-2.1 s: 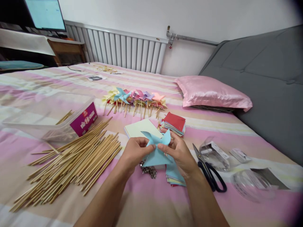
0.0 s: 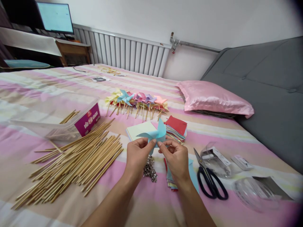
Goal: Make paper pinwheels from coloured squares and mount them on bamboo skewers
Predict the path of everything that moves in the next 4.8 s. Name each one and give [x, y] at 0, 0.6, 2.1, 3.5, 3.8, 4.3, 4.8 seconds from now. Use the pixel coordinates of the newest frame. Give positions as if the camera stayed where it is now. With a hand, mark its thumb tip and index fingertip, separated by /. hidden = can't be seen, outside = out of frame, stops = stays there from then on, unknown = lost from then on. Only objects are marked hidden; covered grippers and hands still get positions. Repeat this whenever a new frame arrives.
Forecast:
light blue paper pinwheel: [156, 138] [144, 132] [144, 133] [147, 134] [147, 133] [151, 137] [155, 139]
metal thumbtack: hidden hidden hidden hidden hidden [170, 141] [155, 144]
left hand: [159, 141]/[155, 146] [146, 134]/[144, 136] [144, 134]/[143, 135] [147, 135]/[145, 139] [146, 135]/[145, 139] [152, 138]/[150, 141] [159, 143]/[155, 149]
right hand: [159, 142]/[159, 147] [160, 143]/[163, 140] [160, 154]/[154, 151] [158, 158]/[155, 159] [163, 145]/[164, 146] [171, 141]/[171, 141] [159, 146]/[157, 147]

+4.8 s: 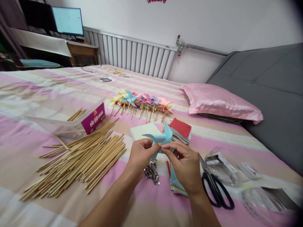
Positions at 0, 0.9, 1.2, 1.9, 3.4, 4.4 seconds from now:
light blue paper pinwheel: [160, 141] [161, 139] [161, 139] [164, 140] [164, 146] [164, 143]
right hand: [164, 148]/[162, 148] [165, 145]/[164, 148] [165, 145]/[164, 149] [166, 144]/[172, 132] [164, 145]/[162, 140] [165, 147]/[162, 140]

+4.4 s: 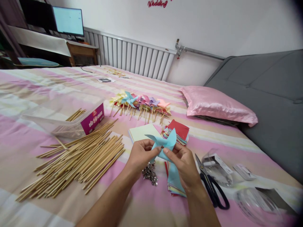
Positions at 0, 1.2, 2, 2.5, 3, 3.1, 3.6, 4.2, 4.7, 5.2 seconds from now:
light blue paper pinwheel: [162, 144] [170, 144] [180, 143] [177, 144] [177, 144] [176, 144] [177, 143] [174, 148] [178, 164] [184, 163]
bamboo skewer: hidden hidden hidden hidden hidden hidden hidden [116, 128] [159, 147] [168, 151]
left hand: [165, 149]/[161, 150] [158, 136]/[158, 143] [104, 133]/[106, 132] [99, 144]/[101, 145] [100, 144]/[101, 143] [98, 144]/[99, 143] [98, 142]/[98, 143] [116, 128]/[117, 133] [159, 147]/[155, 153] [168, 151]/[165, 156]
right hand: [164, 148]/[161, 141] [169, 144]/[167, 139] [178, 144]/[180, 141] [175, 144]/[176, 142] [175, 144]/[175, 142] [175, 144]/[176, 143] [175, 144]/[175, 142] [171, 147]/[169, 144] [178, 157]/[178, 157] [183, 157]/[184, 155]

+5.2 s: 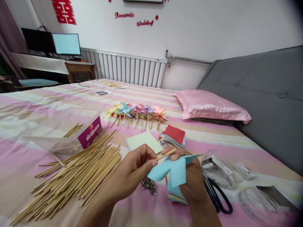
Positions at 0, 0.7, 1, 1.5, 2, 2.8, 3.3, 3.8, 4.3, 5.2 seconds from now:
light blue paper pinwheel: [173, 168] [169, 170] [167, 170] [166, 165] [163, 173] [166, 175] [165, 139] [166, 134] stops
bamboo skewer: [159, 158] [158, 160] [157, 160] [155, 162] [155, 165] [158, 166] [150, 155] [154, 150] stops
left hand: [158, 158]/[157, 164] [159, 160]/[155, 163] [159, 161]/[154, 165] [159, 163]/[152, 167] [160, 166]/[152, 169] [163, 167]/[158, 170] [153, 158]/[152, 163] [156, 153]/[155, 159] [155, 154]/[154, 159] [155, 153]/[155, 163]
right hand: [172, 163]/[173, 161] [168, 163]/[170, 162] [167, 164]/[170, 163] [170, 163]/[168, 150] [171, 163]/[170, 158] [173, 161]/[173, 160] [176, 143]/[171, 139] [170, 147]/[170, 145] [182, 141]/[183, 134] [168, 149]/[174, 150]

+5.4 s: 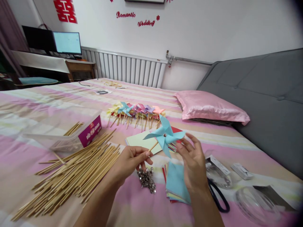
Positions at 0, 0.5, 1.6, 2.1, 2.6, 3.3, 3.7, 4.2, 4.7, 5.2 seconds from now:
light blue paper pinwheel: [165, 135] [167, 137] [142, 123] [148, 101] [138, 107] stops
metal thumbtack: [165, 135] [167, 137] [140, 122] [144, 99] hidden hidden hidden hidden hidden hidden
bamboo skewer: [152, 148] [153, 150] [141, 144] [145, 118] [138, 118] stops
left hand: [153, 152]/[153, 160] [154, 154]/[154, 160] [143, 142]/[145, 144] [135, 141]/[137, 141] [134, 142]/[137, 142] [133, 141]/[135, 143] [133, 139]/[134, 139] [146, 143]/[143, 141] [150, 146]/[148, 144] [150, 146]/[147, 145]
right hand: [179, 143]/[186, 134] [183, 141]/[179, 138] [137, 161]/[137, 163] [140, 126]/[142, 129] [135, 121]/[138, 120] unknown

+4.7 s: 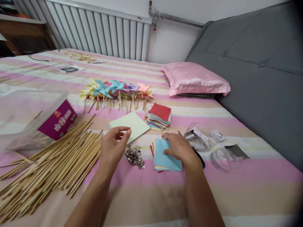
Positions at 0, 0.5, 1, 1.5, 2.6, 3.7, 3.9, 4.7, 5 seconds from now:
light blue paper square: [167, 154] [167, 155] [167, 155] [167, 136] [142, 145] [144, 143] [143, 142] [142, 142] [142, 146]
left hand: [131, 130]/[129, 129] [131, 130]/[129, 130] [130, 131]/[129, 130] [131, 130]/[130, 131] [134, 135]/[140, 137] [138, 139]/[141, 141] [137, 138]/[139, 141] [133, 138]/[138, 140] [132, 136]/[138, 142]
right hand: [165, 152]/[162, 137] [157, 148]/[157, 138] [158, 143]/[159, 142] [173, 128]/[171, 126] [148, 136]/[151, 120] [147, 132]/[148, 127] [152, 128]/[150, 127] [142, 150]/[140, 153] [141, 148]/[146, 154]

